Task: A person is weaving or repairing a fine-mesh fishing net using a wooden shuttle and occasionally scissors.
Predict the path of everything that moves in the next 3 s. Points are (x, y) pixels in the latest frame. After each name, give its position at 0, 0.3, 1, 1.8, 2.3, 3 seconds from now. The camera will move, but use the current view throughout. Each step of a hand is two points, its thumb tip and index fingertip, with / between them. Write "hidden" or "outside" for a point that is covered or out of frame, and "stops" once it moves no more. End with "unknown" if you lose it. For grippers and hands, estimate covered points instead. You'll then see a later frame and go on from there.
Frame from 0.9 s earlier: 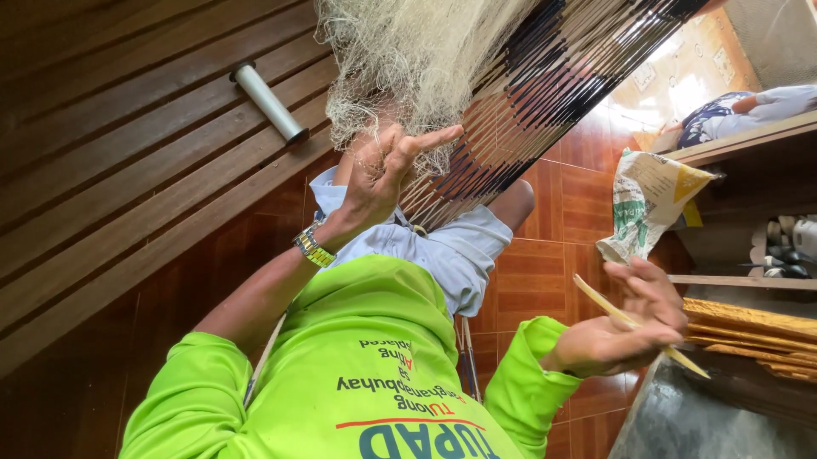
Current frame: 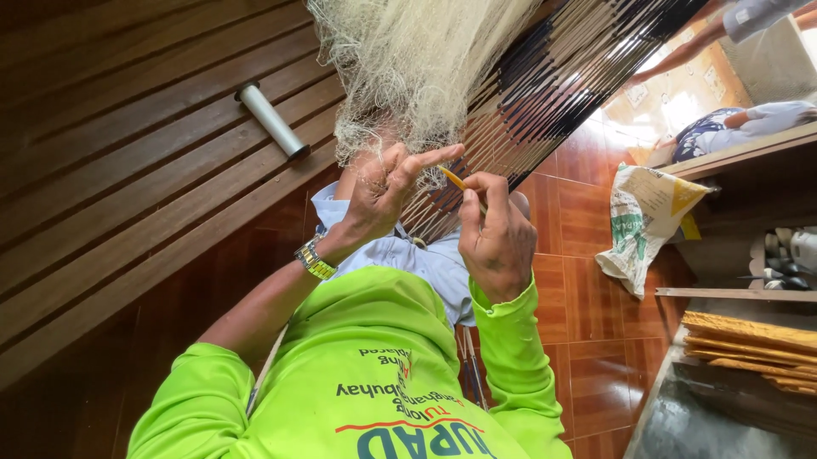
wooden netting shuttle: (467, 190) (463, 183) (452, 173) (639, 226) (636, 264) (537, 270)
left hand: (421, 157)/(424, 186) (417, 161)/(432, 179) (425, 168)/(405, 194) (414, 164)/(371, 175) (403, 166)/(375, 173) (394, 170)/(362, 167)
right hand: (473, 193)/(469, 183) (467, 183)/(461, 174) (441, 173)/(461, 148) (615, 221)/(615, 223) (673, 259)/(645, 279) (518, 274)/(494, 256)

